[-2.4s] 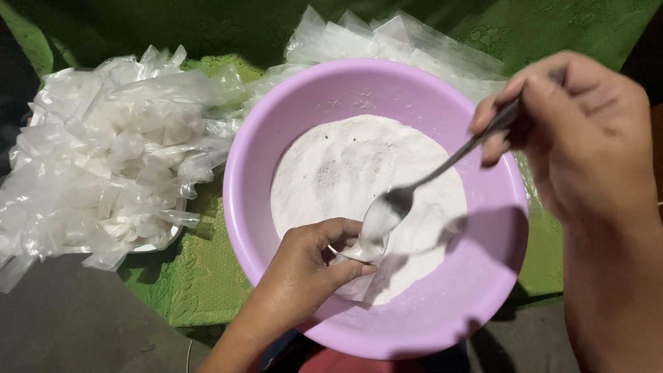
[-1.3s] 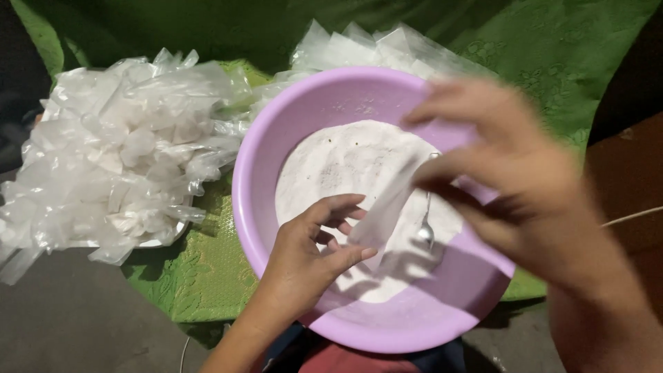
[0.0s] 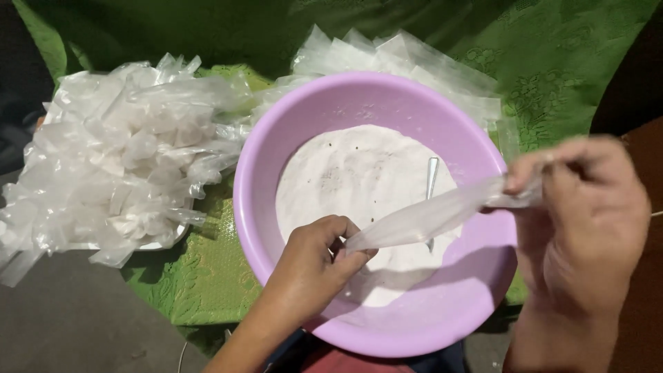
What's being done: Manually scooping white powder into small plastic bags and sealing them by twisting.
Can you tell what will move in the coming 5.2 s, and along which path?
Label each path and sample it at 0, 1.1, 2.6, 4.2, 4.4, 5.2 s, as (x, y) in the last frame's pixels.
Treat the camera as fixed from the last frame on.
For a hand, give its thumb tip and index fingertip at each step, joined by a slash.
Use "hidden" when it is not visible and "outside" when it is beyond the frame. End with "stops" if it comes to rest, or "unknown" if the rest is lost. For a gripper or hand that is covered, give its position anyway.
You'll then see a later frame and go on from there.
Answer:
small clear plastic bag: (435, 214) (361, 239) (371, 280) hidden hidden hidden
small clear plastic bag: hidden hidden hidden (316, 56) (316, 56) (350, 65)
left hand: (368, 254)/(357, 261) (358, 240)/(361, 238) (375, 267)/(378, 259) (244, 7)/(242, 13) (324, 41)/(294, 21) (326, 101)/(347, 51)
right hand: (530, 183)/(539, 164) (434, 197)/(410, 159) (400, 274)/(384, 273) (453, 281)/(446, 280) (431, 277)/(419, 284) (417, 256)/(417, 207)

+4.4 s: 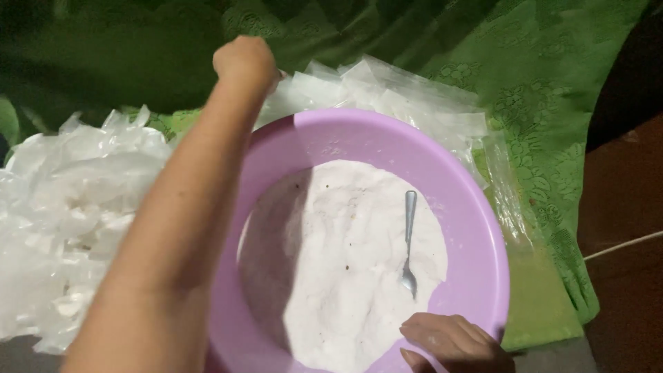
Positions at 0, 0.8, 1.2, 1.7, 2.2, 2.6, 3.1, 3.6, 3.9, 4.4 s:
metal spoon: (408, 245) (408, 245) (408, 245) (408, 245) (405, 243) (417, 248) (397, 277) (439, 198) (419, 211) (387, 241)
small clear plastic bag: (282, 95) (290, 123) (349, 263) (329, 292) (338, 304) (326, 307) (325, 317) (325, 316) (325, 319) (297, 315)
left hand: (287, 77)/(255, 60) (273, 159)/(288, 105) (349, 341)/(336, 260) (313, 323)/(332, 317) (315, 323)/(336, 325) (307, 314)/(326, 299) (303, 317)/(328, 300) (302, 315)/(331, 295) (302, 314)/(331, 295) (276, 299)/(309, 281)
right hand: (413, 339)/(405, 342) (390, 325)/(388, 264) (377, 286)/(352, 272) (410, 233)/(395, 217) (413, 214)/(413, 218) (441, 219)/(440, 225) (407, 212)/(397, 225) (490, 126)/(477, 134) (473, 137)/(459, 143) (459, 168)/(437, 167)

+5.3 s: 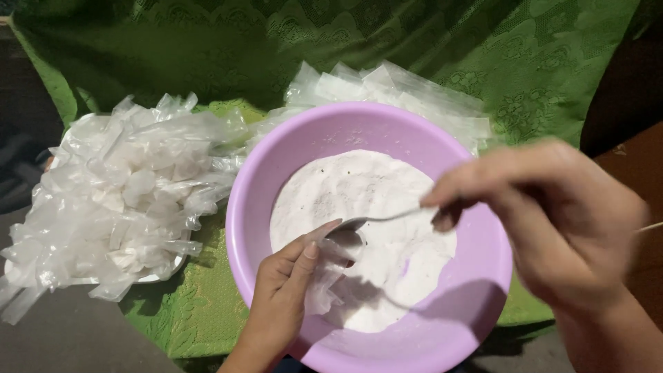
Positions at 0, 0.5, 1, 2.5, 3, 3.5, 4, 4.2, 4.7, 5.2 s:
metal spoon: (402, 214) (398, 231) (442, 176) (394, 236) stops
small clear plastic bag: (326, 275) (326, 274) (330, 273) (321, 271) (329, 265) (345, 207) (385, 221) (370, 219) (366, 248) (363, 251)
left hand: (317, 245)/(344, 243) (309, 243)/(337, 228) (321, 240)/(344, 222) (310, 241)/(332, 215) (317, 239)/(336, 213) (331, 203)/(338, 166) (375, 248)/(378, 245) (353, 233)/(353, 246) (373, 261)/(352, 255) (332, 227)/(336, 219)
right hand: (494, 193)/(465, 183) (416, 187)/(406, 194) (492, 124)/(478, 125) (353, 262)/(348, 245) (368, 229)/(363, 218) (389, 185)/(394, 183) (427, 151)/(425, 148) (441, 151)/(437, 119) (394, 236)/(384, 223) (399, 271)/(397, 277)

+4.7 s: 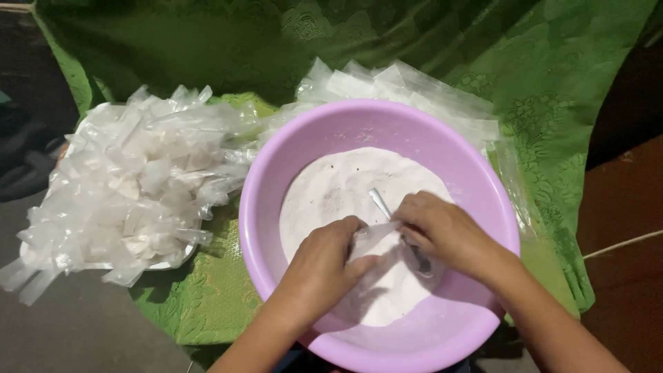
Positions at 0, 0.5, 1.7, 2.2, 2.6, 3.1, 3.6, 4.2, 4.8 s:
small clear plastic bag: (375, 243) (372, 245) (308, 219) hidden hidden hidden hidden hidden hidden
small clear plastic bag: hidden hidden hidden hidden (315, 90) (315, 90) (317, 88) (308, 44) (360, 160)
bunch of empty clear plastic bags: hidden hidden hidden hidden hidden (357, 84) (357, 84) (357, 84) (370, 79)
left hand: (382, 255)/(361, 249) (343, 221)/(347, 213) (305, 224)/(313, 197) (85, 111)/(78, 120) (118, 69)/(112, 82) (312, 70)/(299, 63) (313, 71)/(304, 71) (288, 23)/(282, 28) (352, 200)/(350, 192)
right hand: (402, 232)/(392, 220) (407, 266)/(406, 272) (418, 287)/(406, 252) (452, 313)/(444, 288) unknown

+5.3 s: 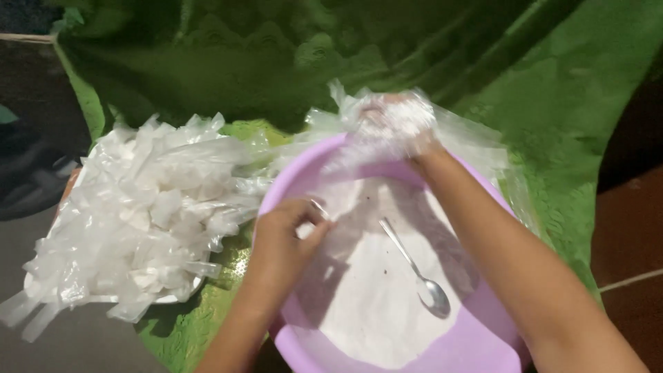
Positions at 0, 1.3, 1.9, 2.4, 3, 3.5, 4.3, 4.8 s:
metal spoon: (414, 267) (414, 267) (414, 267) (413, 263) (415, 269) (515, 224) (539, 248) (515, 254)
small clear plastic bag: (337, 197) (356, 197) (365, 231) (361, 249) (366, 256) (416, 253) (414, 270) (410, 272)
bunch of empty clear plastic bags: (381, 124) (374, 111) stops
left hand: (330, 230)/(321, 231) (347, 239)/(335, 243) (361, 296)/(360, 293) (349, 284)/(347, 234) (350, 277)/(347, 228) (407, 246)/(429, 206) (415, 268)/(449, 221) (413, 251)/(431, 209)
right hand: (367, 121)/(365, 119) (391, 153)/(376, 139) (421, 253)/(413, 244) (395, 232)/(390, 222) (427, 210)/(418, 227) (596, 184)/(581, 187) (616, 230)/(603, 233) (536, 246)/(524, 238)

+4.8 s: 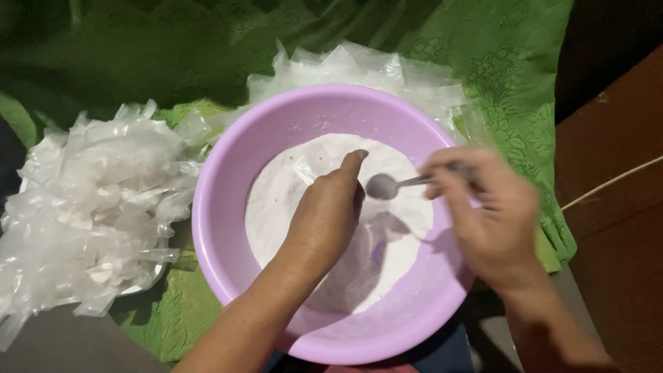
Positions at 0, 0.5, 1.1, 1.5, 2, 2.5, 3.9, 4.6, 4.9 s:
metal spoon: (421, 181) (397, 248) (451, 188) (442, 173) (429, 186) (418, 193) stops
small clear plastic bag: (363, 223) (362, 220) (362, 226) (359, 221) (358, 212) (332, 139) (345, 165) (334, 176) (266, 108)
left hand: (348, 199)/(363, 156) (350, 202)/(357, 164) (333, 213)/(359, 160) (335, 207)/(355, 159) (334, 196)/(351, 149) (369, 175)/(346, 129) (333, 180)/(337, 169) (322, 176)/(329, 155) (259, 122)/(262, 107)
right hand: (444, 170)/(434, 165) (416, 217)/(399, 217) (501, 159)/(494, 159) (479, 168)/(467, 163) (418, 179)/(424, 137) (338, 101)/(337, 103) (339, 144)/(340, 141) (329, 153)/(335, 148) (352, 175)/(348, 150)

